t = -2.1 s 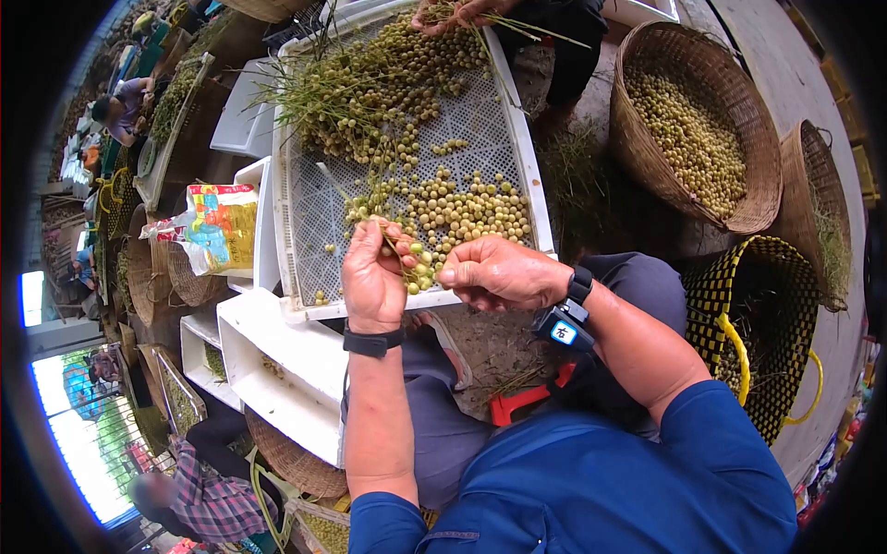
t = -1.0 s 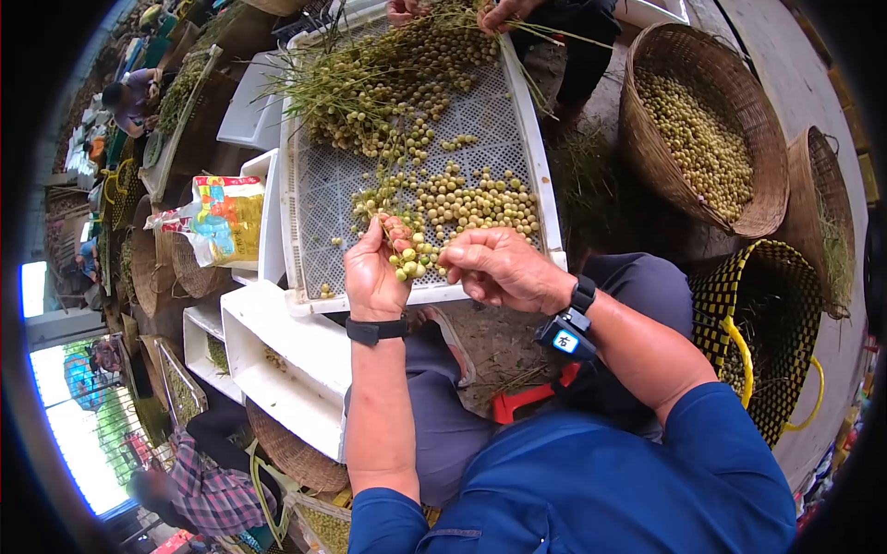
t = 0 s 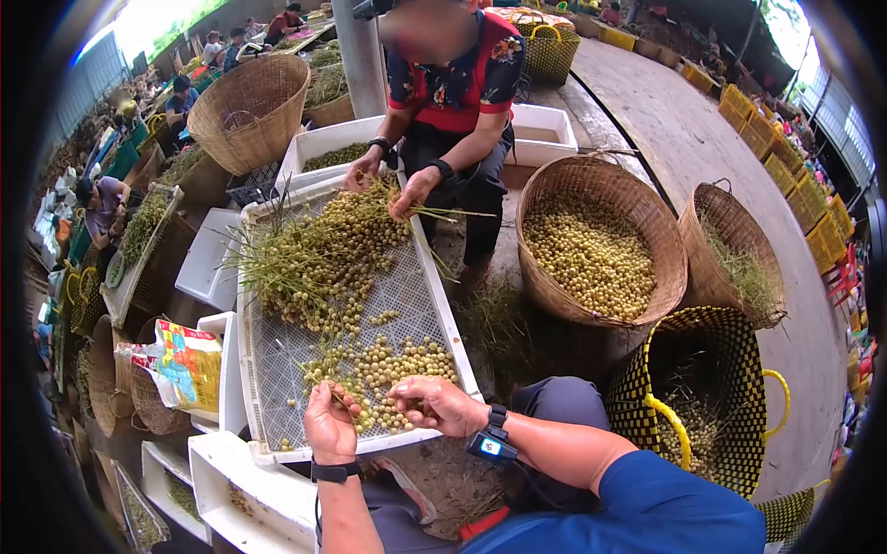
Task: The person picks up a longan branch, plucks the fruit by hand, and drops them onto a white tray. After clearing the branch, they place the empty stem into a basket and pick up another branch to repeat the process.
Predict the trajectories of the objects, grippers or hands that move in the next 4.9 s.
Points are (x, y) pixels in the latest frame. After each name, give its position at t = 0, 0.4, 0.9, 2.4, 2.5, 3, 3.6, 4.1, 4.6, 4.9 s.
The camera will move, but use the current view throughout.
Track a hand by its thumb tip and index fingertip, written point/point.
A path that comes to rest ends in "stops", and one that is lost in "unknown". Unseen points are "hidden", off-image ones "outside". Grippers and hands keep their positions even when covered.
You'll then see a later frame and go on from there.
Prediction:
longan branch with long thin stem: (333, 391) (332, 387) (226, 428) (334, 395) (335, 395) (320, 392) (248, 409) (296, 402) (316, 389) (319, 387)
left hand: (320, 383)/(326, 386) (322, 383)/(327, 385) (202, 421)/(211, 418) (321, 390)/(330, 384) (323, 391)/(329, 385) (319, 390)/(321, 388) (236, 405)/(241, 402) (295, 401)/(303, 399) (330, 391)/(336, 394) (334, 389)/(338, 390)
right hand: (403, 392)/(394, 393) (393, 399)/(395, 400) (422, 357)/(412, 366) (368, 419)/(369, 415) (370, 414)/(371, 412) (376, 402)/(374, 412) (369, 416)/(371, 411) (350, 426)/(343, 407) (356, 425)/(371, 434) (363, 419)/(362, 423)

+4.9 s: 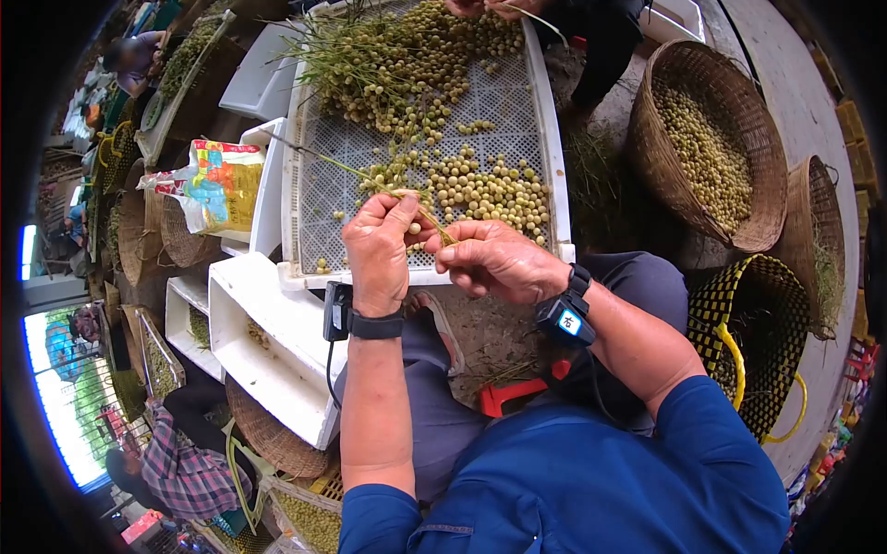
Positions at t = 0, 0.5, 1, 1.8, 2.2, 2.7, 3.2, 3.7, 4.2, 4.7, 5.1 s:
longan branch with long thin stem: (388, 191) (378, 187) (375, 192) (372, 192) (378, 190) (374, 191) (356, 193) (359, 192) (348, 194) (404, 216) (509, 219)
left hand: (408, 196)/(413, 200) (401, 191)/(406, 194) (395, 192)/(402, 196) (379, 193)/(384, 193) (390, 191)/(393, 190) (387, 192)/(391, 193) (359, 193)/(366, 194) (372, 196)/(380, 193) (362, 195)/(367, 190) (406, 217)/(404, 225) (487, 240)/(497, 219)
right hand: (443, 245)/(438, 250) (444, 237)/(439, 244) (447, 236)/(439, 240) (452, 240)/(448, 244) (464, 220)/(458, 228) (460, 225)/(455, 231) (473, 224)/(451, 240) (463, 220)/(470, 241) (489, 210)/(459, 212) (507, 191)/(466, 202) (509, 192)/(468, 200)

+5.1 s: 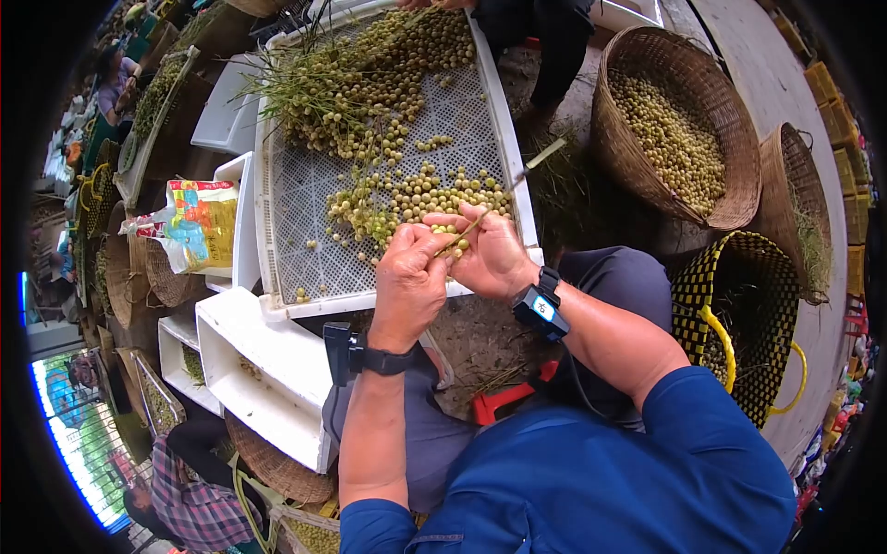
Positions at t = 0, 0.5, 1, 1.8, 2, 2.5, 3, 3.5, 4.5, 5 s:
longan branch with long thin stem: (464, 233) (423, 241) (412, 229) (388, 229) (422, 245) (567, 176) hidden hidden hidden hidden
bushy longan branch with pale cut tip: (366, 205) (366, 205) (366, 205) (366, 205) (366, 205) (366, 205) (363, 205) (372, 205) (397, 206) (409, 213)
left hand: (446, 256)/(452, 234) (437, 242)/(438, 235) (424, 237)/(427, 238) (399, 237)/(407, 229) (420, 237)/(424, 230) (425, 222)/(420, 211) (375, 216)/(374, 220) (348, 208)/(368, 198) (366, 211)/(381, 224) (397, 208)/(408, 219)
right hand: (465, 205)/(426, 218) (458, 211)/(436, 227) (438, 226)/(432, 234) (451, 213)/(440, 216) (434, 275)/(434, 241) (586, 217)/(590, 202) (557, 226)/(561, 204) (475, 231)/(491, 229) (447, 206)/(456, 212) (423, 230)/(432, 227)

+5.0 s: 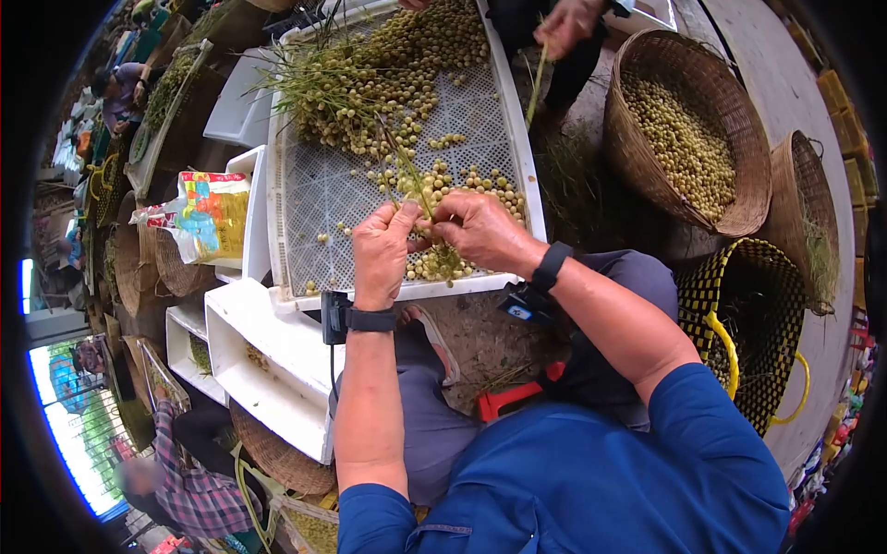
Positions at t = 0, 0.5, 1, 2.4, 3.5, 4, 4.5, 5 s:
left hand: (409, 205)/(420, 216) (375, 209)/(370, 208) (438, 229)/(441, 240) (412, 220)/(411, 218) (423, 221)/(421, 222) (406, 216)/(409, 214) (417, 217)/(419, 216) (387, 213)/(391, 210)
right hand: (435, 227)/(443, 224) (452, 211)/(457, 217) (436, 208)/(439, 222) (473, 197)/(469, 198) (446, 234)/(441, 228) (488, 193)/(476, 202) (454, 228)/(459, 241) (481, 209)/(476, 212)

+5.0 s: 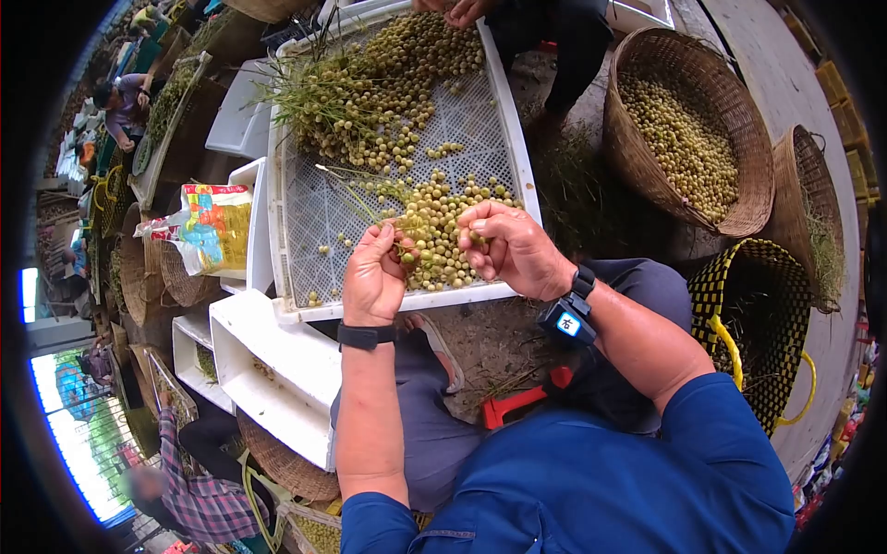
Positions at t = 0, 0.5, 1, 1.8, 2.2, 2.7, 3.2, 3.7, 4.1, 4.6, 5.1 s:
bushy longan branch with pale cut tip: (398, 224) (410, 235) (398, 233) (406, 229) (383, 221) (396, 228) (377, 224) (390, 222) (372, 220) (409, 246) (424, 234)
left hand: (382, 226)/(386, 224) (390, 229)/(400, 224) (389, 227)/(391, 224) (411, 232)/(412, 224) (372, 226)/(377, 216) (387, 229)/(392, 216) (364, 227)/(367, 215) (387, 228)/(389, 224) (370, 229)/(368, 218) (429, 242)/(427, 236) (439, 238)/(442, 233)
right hand: (474, 221)/(469, 224) (459, 223)/(450, 243) (473, 215)/(477, 221) (440, 245)/(451, 256) (459, 231)/(448, 245) (430, 258)/(433, 268) (441, 269)/(430, 281) (433, 258)/(445, 270) (434, 256)/(438, 256) (412, 222)/(401, 233) (295, 314)/(287, 320)

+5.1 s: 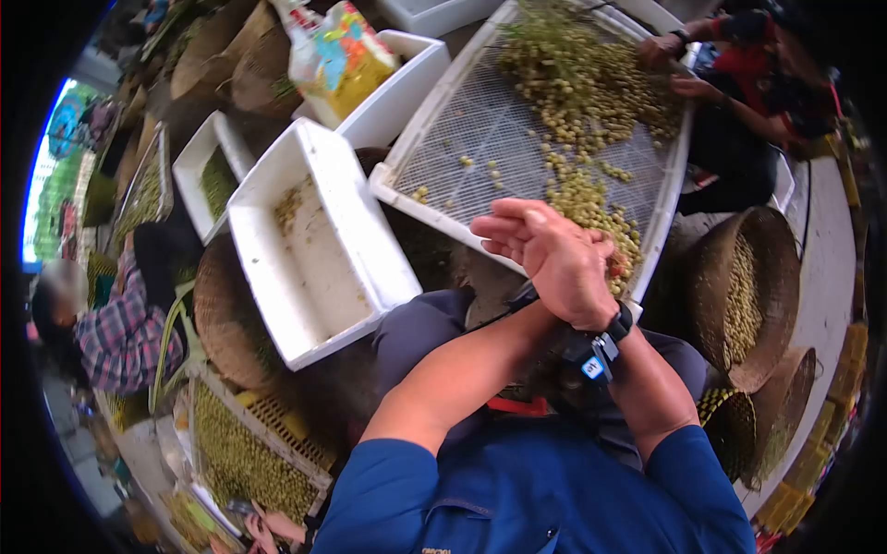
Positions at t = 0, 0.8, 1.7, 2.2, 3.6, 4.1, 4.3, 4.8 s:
bushy longan branch with pale cut tip: (599, 229) (626, 237) (623, 228) (612, 215) (608, 205) (603, 204) (599, 199) (610, 210)
left hand: (610, 241)/(612, 239) (623, 234)/(621, 231) (622, 224)/(619, 225) (611, 214)/(608, 216) (606, 210)/(609, 201) (602, 209)/(603, 202) (598, 203)/(598, 196) (609, 213)/(609, 208)
right hand: (535, 212)/(496, 207) (646, 242)/(631, 245) (638, 250)/(631, 251) (651, 243)/(643, 239) (640, 245)/(632, 236) (640, 248)/(635, 249) (661, 240)/(655, 232) (617, 246)/(620, 257)

